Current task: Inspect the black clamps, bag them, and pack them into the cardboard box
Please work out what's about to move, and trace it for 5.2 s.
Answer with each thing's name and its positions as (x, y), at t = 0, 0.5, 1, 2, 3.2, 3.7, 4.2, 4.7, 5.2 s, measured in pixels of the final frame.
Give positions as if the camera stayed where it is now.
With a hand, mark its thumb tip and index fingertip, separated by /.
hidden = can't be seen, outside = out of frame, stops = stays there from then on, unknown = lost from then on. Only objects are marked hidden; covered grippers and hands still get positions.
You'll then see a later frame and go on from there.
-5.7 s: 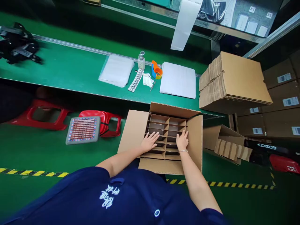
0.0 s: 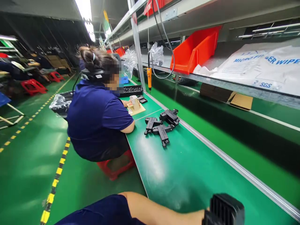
black clamp: (224, 212) outside outside outside outside outside outside outside outside

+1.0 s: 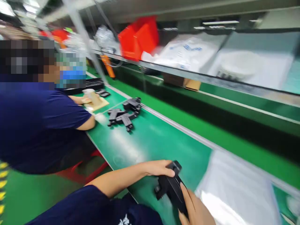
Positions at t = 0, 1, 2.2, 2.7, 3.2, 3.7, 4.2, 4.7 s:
black clamp: (172, 186) (178, 184) (184, 189) (188, 187) (192, 192) (189, 191) (183, 194) (188, 194)
left hand: (176, 174)/(177, 173) (178, 168)/(174, 166) (180, 166)/(178, 171) (183, 186)/(180, 170) (179, 187)/(184, 172) (180, 194)/(180, 175) (167, 200)/(178, 173) (177, 197)/(182, 178)
right hand: (180, 206)/(179, 186) (241, 208)/(249, 199) (209, 198)/(210, 201) (215, 197)/(209, 207) (202, 217)/(205, 192) outside/(221, 202) (200, 219)/(206, 199) outside/(217, 209)

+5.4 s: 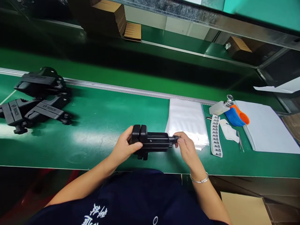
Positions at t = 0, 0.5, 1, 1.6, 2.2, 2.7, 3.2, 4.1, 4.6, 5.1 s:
black clamp: (151, 141) (151, 142) (149, 138) (155, 136) (155, 136) (150, 133) (154, 130) (160, 140) (160, 136) (147, 142)
left hand: (144, 143)/(142, 132) (141, 140)/(143, 131) (137, 128)/(142, 129) (140, 129)/(146, 129) (140, 128)/(146, 128) (133, 118)/(141, 124) (137, 117)/(149, 120) (155, 136)/(157, 120) (143, 129)/(152, 132) (145, 123)/(154, 126)
right hand: (176, 138)/(172, 140) (174, 142)/(172, 137) (172, 140)/(167, 136) (174, 135)/(171, 132) (174, 136)/(172, 132) (172, 139)/(168, 132) (170, 143)/(174, 128) (174, 140)/(167, 130) (175, 137)/(173, 135) (150, 155)/(152, 139)

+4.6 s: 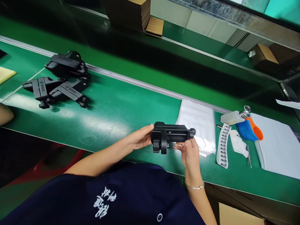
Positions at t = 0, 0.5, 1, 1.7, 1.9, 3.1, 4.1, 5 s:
black clamp: (170, 135) (156, 139) (152, 132) (153, 128) (153, 128) (153, 129) (155, 140) (158, 140)
strip of barcode labels: (223, 145) (223, 145) (222, 145) (211, 148) (211, 146) (230, 152) stops
small barcode label: hidden hidden hidden hidden (208, 163) hidden (158, 140) (161, 142)
left hand: (156, 125)/(162, 129) (156, 119)/(163, 124) (153, 116)/(156, 118) (206, 165)/(210, 155) (208, 163)/(207, 160) (154, 121)/(158, 116) (152, 137)/(158, 130) (155, 151)/(160, 147)
right hand: (185, 139)/(182, 136) (157, 152)/(162, 137) (220, 160)/(225, 165) (214, 164)/(215, 164) (213, 168)/(212, 165) (230, 163)/(240, 161) (161, 137)/(163, 142) (168, 146)/(166, 135)

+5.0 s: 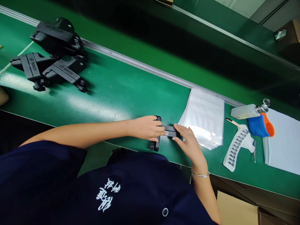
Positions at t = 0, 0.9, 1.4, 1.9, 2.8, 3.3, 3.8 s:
black clamp: (164, 131) (188, 137) (227, 145) (226, 145) (203, 140) (198, 138) hidden
small barcode label: (166, 133) (190, 134) (224, 149) (224, 150) (205, 132) (206, 131) hidden
clear plastic bag: hidden hidden hidden (194, 115) (150, 99) (159, 100) (165, 106)
left hand: (161, 143)/(166, 139) (177, 120)/(180, 120) unknown
right hand: (173, 138)/(173, 126) (203, 146)/(212, 137) (223, 163)/(256, 169) (224, 162)/(258, 171) (217, 145)/(231, 138) (215, 142)/(219, 131) unknown

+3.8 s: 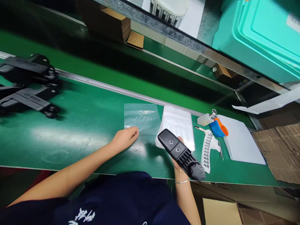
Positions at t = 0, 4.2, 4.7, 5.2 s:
black clamp: (28, 69) (28, 69) (37, 71) (125, 136)
left hand: (137, 134)/(136, 136) (158, 145)/(159, 146) (55, 72)/(52, 66) (128, 124)/(128, 127)

